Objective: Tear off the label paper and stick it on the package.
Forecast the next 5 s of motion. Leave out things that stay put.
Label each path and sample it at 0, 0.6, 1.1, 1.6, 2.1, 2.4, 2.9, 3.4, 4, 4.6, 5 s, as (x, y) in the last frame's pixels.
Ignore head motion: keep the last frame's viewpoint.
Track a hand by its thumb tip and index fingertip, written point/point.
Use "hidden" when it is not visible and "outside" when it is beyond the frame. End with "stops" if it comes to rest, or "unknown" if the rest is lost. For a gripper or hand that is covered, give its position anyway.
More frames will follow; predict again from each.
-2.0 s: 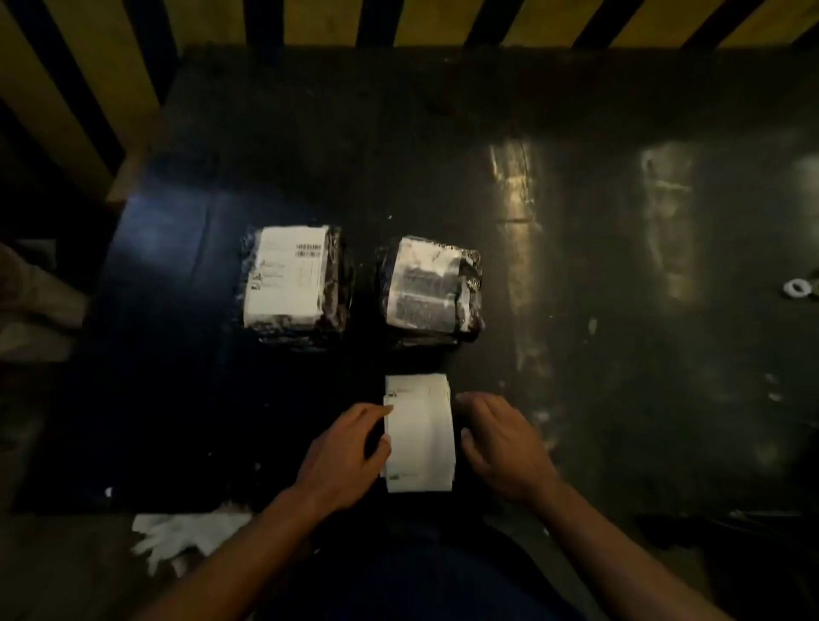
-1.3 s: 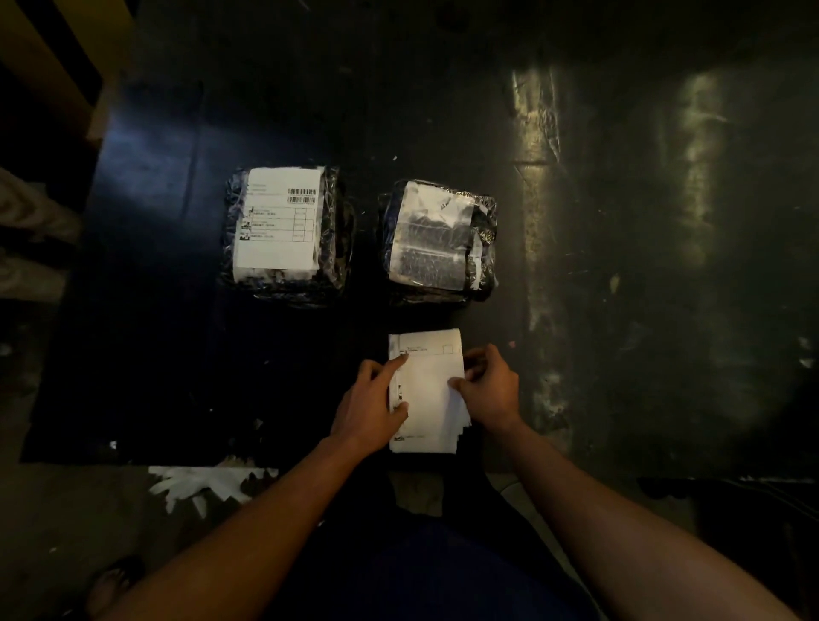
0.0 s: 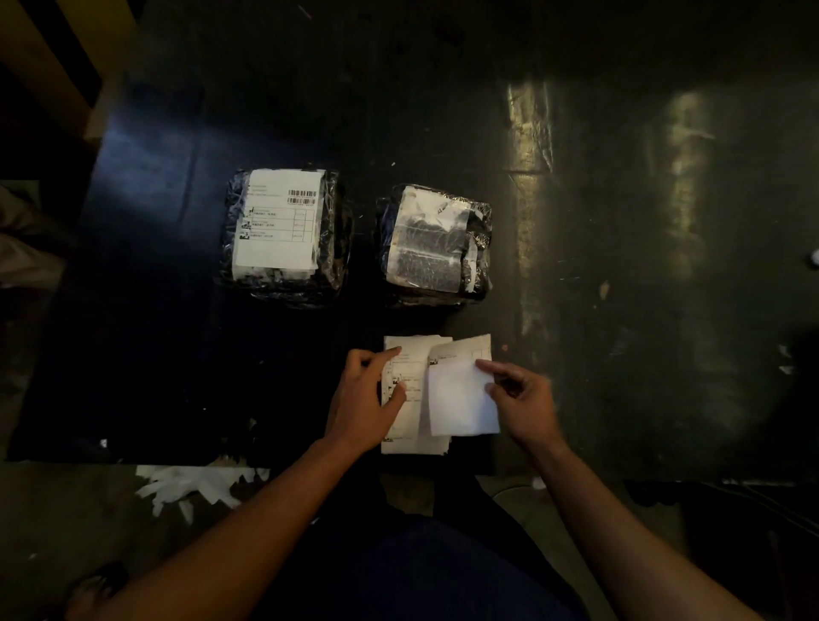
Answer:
white shipping label with small print: (462, 387) (442, 334) (426, 303) (423, 305) (425, 310) (424, 310) (429, 314) (431, 316) (431, 320) (437, 323) (491, 294)
left hand: (403, 385)/(396, 347) (425, 333)/(429, 300) (423, 301)/(425, 259) (421, 303)/(425, 264) (422, 306)/(429, 268) (422, 307)/(429, 269) (428, 309)/(435, 276) (428, 312)/(438, 277) (428, 311)/(438, 278) (436, 315)/(443, 282) (482, 325)/(470, 281)
right hand: (489, 387)/(480, 362) (493, 321)/(491, 296) (503, 268)/(501, 253) (501, 261)/(501, 247) (507, 267)/(509, 248) (506, 271)/(511, 250) (503, 282)/(514, 253) (512, 282)/(516, 253) (511, 284)/(518, 256) (504, 294)/(518, 267) (494, 300)/(513, 273)

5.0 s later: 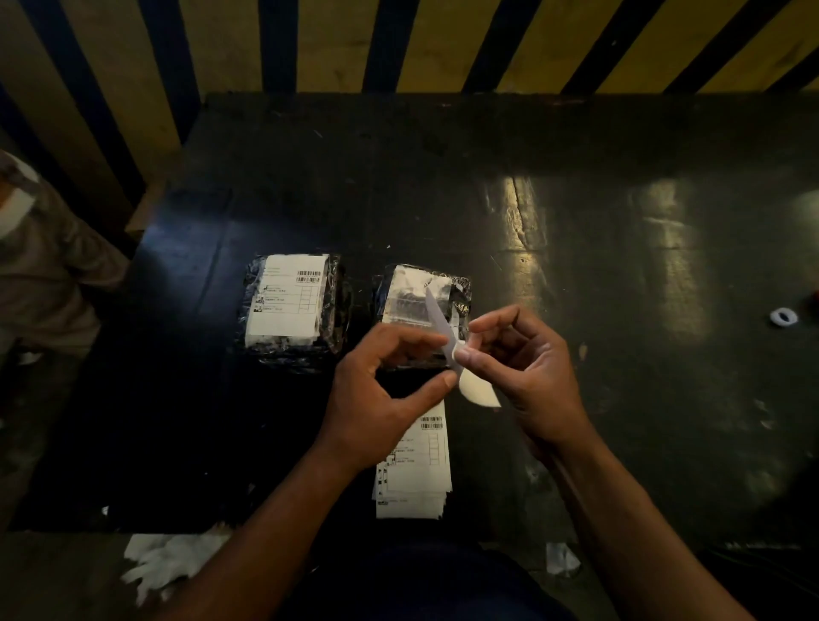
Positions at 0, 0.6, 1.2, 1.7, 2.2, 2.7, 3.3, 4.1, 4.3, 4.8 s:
white shipping label with small print: (457, 350) (453, 380) (431, 368) (385, 371) (388, 408) (413, 411) (417, 395) (425, 337) (425, 318) (426, 312)
white label backing paper: hidden (472, 402) (455, 394) (497, 390) (487, 440) (469, 453) stops
left hand: (451, 376)/(440, 340) (420, 357)/(408, 325) (418, 369)/(408, 334) (347, 372)/(336, 342) (380, 405)/(380, 373) (404, 400)/(392, 351) (395, 373)/(388, 352) (399, 338)/(403, 318) (400, 319)/(403, 298) (401, 309)/(403, 290)
right hand: (457, 354)/(473, 332) (463, 354)/(473, 341) (441, 364)/(450, 334) (531, 389)/(544, 362) (489, 433)/(485, 410) (458, 422)/(460, 407) (433, 388)/(444, 364) (453, 338)/(457, 314) (449, 320)/(454, 299) (446, 310)/(453, 292)

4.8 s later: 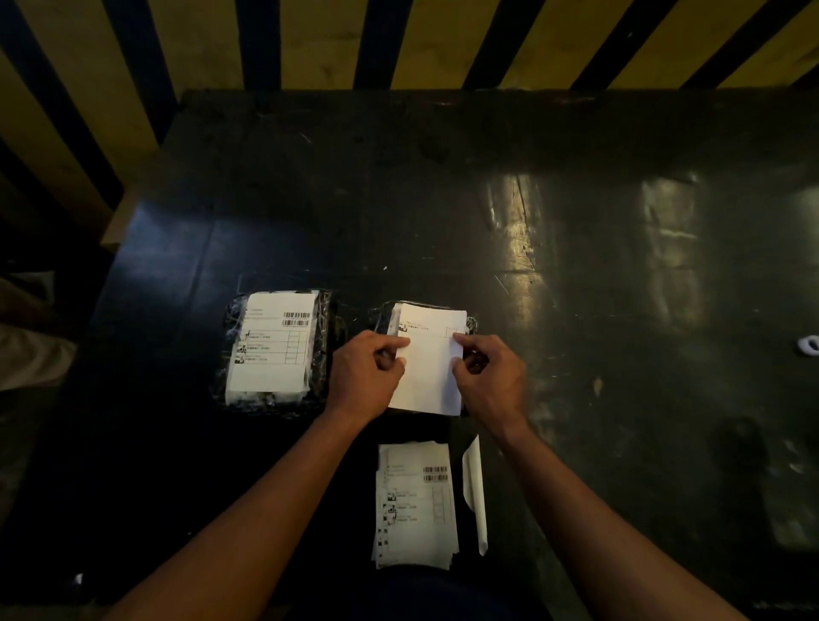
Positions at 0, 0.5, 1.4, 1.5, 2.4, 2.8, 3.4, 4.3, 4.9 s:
left hand: (401, 358)/(403, 335) (393, 367)/(393, 341) (414, 378)/(413, 333) (412, 380)/(412, 335) (412, 380)/(412, 335) (407, 383)/(412, 337) (394, 461)/(398, 397) (438, 406)/(442, 351) (434, 369)/(438, 321)
right hand: (452, 357)/(459, 335) (454, 369)/(472, 340) (454, 358)/(465, 310) (439, 368)/(436, 322) (462, 410)/(464, 376) (450, 470)/(453, 403) (447, 461)/(451, 390) (445, 454)/(451, 385) (447, 450)/(449, 380)

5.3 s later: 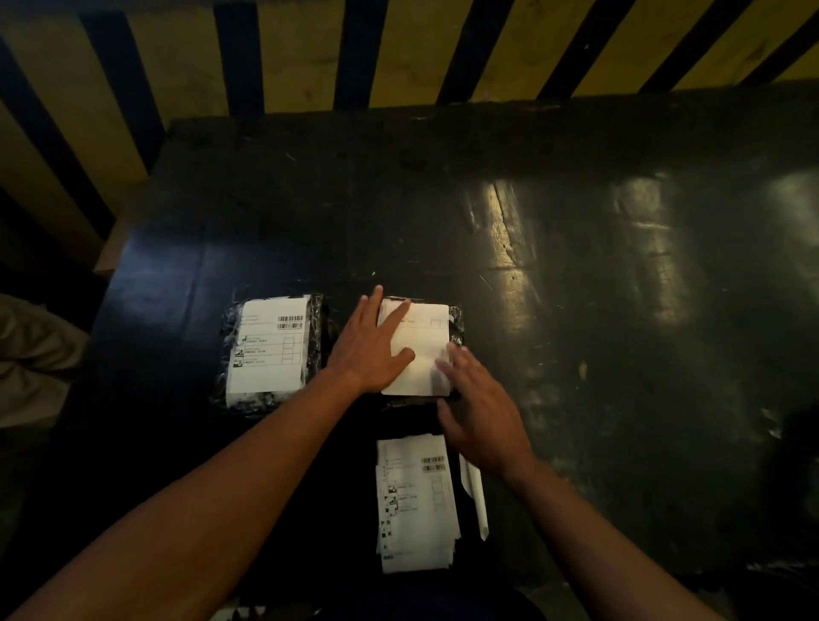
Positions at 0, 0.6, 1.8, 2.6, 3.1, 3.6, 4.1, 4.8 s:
white shipping label with small print: (415, 348) (418, 346) (602, 362) stops
black plastic-wrapped package: (416, 348) (416, 346) (593, 362) stops
white barcode label with three item pictures: (417, 490) (417, 490) (417, 490) (417, 490) (423, 487) (446, 474) (413, 450) (393, 430)
left hand: (412, 349)/(404, 298) (413, 363)/(392, 316) (581, 397)/(569, 347) (386, 516)/(379, 473) (393, 518)/(388, 465) (391, 506)/(380, 458) (403, 444)/(397, 406) (381, 424)/(379, 394)
right hand: (437, 399)/(440, 352) (431, 364)/(446, 320) (614, 383)/(617, 347) (436, 503)/(436, 471) (440, 485)/(439, 458) (471, 468)/(472, 452) (460, 451)/(457, 438) (450, 388)/(449, 374)

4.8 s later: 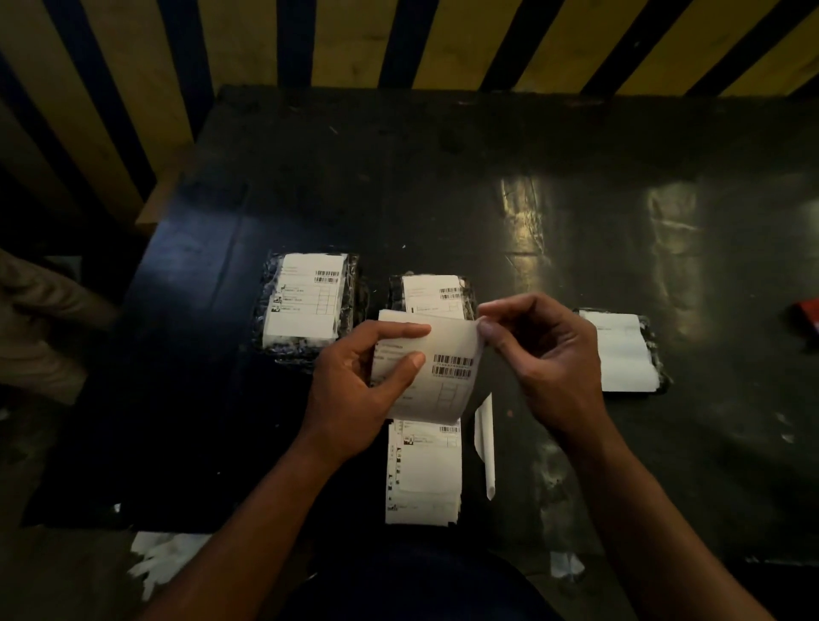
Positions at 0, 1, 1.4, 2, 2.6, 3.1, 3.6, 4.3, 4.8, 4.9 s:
white barcode label with three item pictures: (427, 366) (417, 362) (420, 362) (465, 386) (429, 376) (427, 404) (421, 447) (428, 454) stops
white shipping label with barcodes: hidden hidden hidden (469, 325) (472, 328) (472, 328) (464, 336) (450, 354) (438, 360) (437, 356)
left hand: (417, 360)/(418, 332) (406, 350)/(409, 326) (414, 351)/(415, 328) (451, 363)/(438, 322) (414, 359)/(394, 314) (411, 400)/(397, 357) (408, 440)/(396, 412) (417, 362)/(400, 340) (433, 352)/(400, 291) (430, 352)/(399, 285)
right hand: (486, 331)/(486, 319) (475, 333)/(478, 311) (472, 338)/(476, 319) (463, 343)/(470, 330) (476, 353)/(481, 334) (472, 372)/(475, 356) (461, 388)/(457, 353) (466, 358)/(465, 353) (493, 334)/(491, 321) (496, 325)/(497, 310)

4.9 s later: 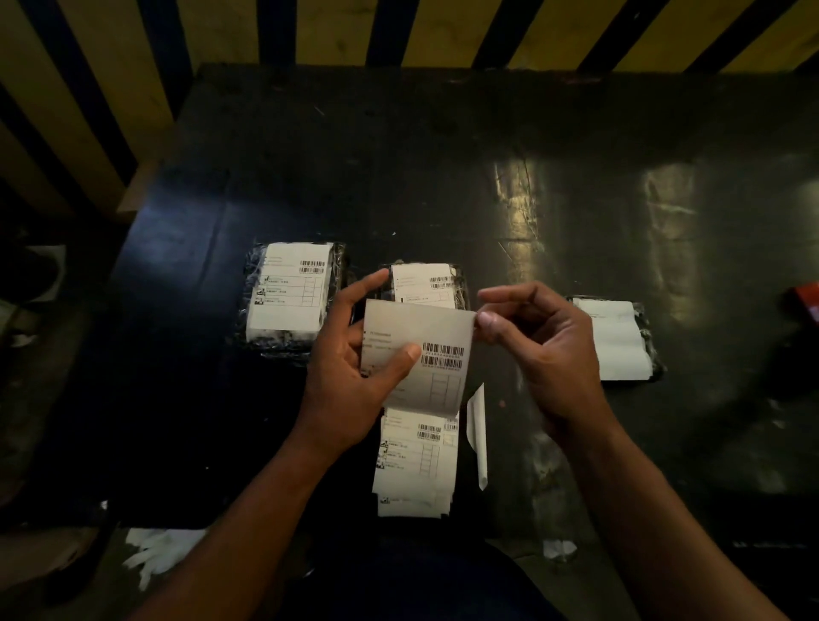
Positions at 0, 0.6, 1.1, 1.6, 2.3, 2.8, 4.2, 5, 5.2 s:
white shipping label with barcodes: (417, 359) (414, 363) (415, 371) (454, 351) (451, 379) (427, 367) (376, 387) (422, 409) (441, 391)
white label backing paper: hidden hidden hidden hidden (470, 399) (447, 397) (550, 384) (482, 430) (476, 428)
left hand: (416, 348)/(382, 278) (414, 349)/(403, 290) (416, 354)/(407, 301) (441, 359)/(412, 298) (410, 350)/(393, 315) (405, 356)/(410, 332) (337, 385)/(327, 355) (410, 400)/(408, 364) (425, 389)/(425, 351)
right hand: (484, 319)/(485, 303) (483, 319)/(483, 302) (478, 329)/(482, 304) (464, 346)/(474, 322) (462, 349)/(475, 334) (444, 358)/(444, 337) (575, 380)/(583, 359) (483, 416)/(489, 399) (433, 424)/(442, 387)

